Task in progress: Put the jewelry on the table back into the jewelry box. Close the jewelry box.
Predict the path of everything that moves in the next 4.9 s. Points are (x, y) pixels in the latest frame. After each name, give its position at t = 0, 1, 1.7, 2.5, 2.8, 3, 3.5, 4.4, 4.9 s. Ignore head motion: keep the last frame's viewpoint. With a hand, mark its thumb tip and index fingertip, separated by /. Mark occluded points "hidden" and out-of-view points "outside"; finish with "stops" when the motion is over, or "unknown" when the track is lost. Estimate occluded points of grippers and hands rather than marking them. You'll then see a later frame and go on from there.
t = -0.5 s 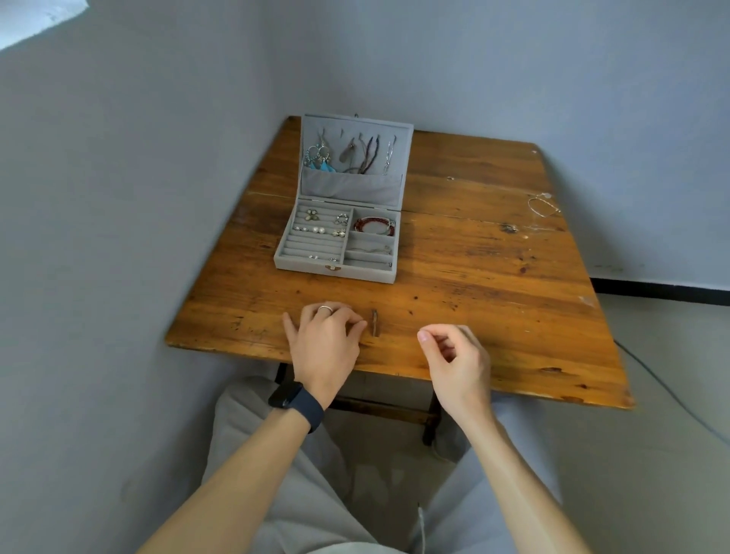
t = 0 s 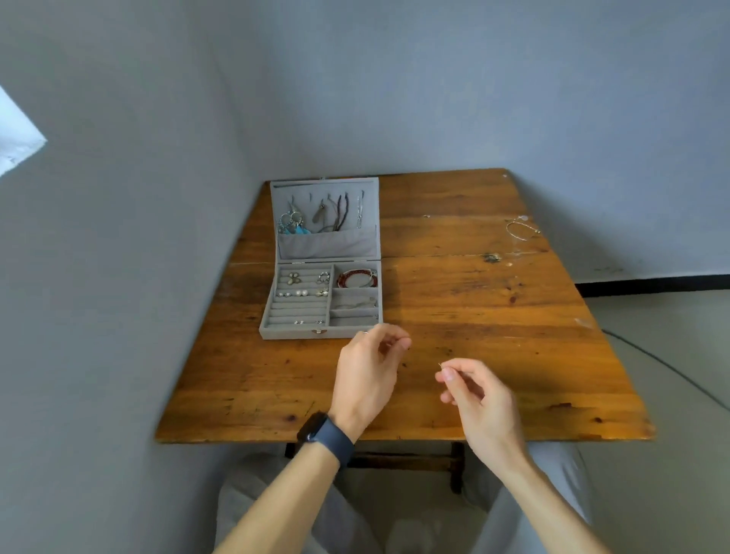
grey jewelry box: (326, 263) (326, 263) (326, 263) (326, 263) (326, 263) (326, 263) (326, 263) (326, 267) (326, 291)
small metal earring: (440, 366) (540, 247) stops
left hand: (407, 341)/(409, 338) (538, 241)/(535, 243) (533, 240)/(532, 241) (528, 262)/(525, 252) (483, 295)/(489, 270) (430, 298)/(433, 272) (304, 280)/(299, 250) (265, 214)/(276, 187) (262, 314)/(273, 302)
right hand: (448, 374)/(443, 366) (546, 249)/(541, 248) (548, 248)/(545, 243) (545, 284)/(552, 267) (511, 313)/(511, 293) (463, 315)/(460, 299) (371, 305)/(380, 277) (375, 305)/(382, 279) (396, 281)/(400, 271)

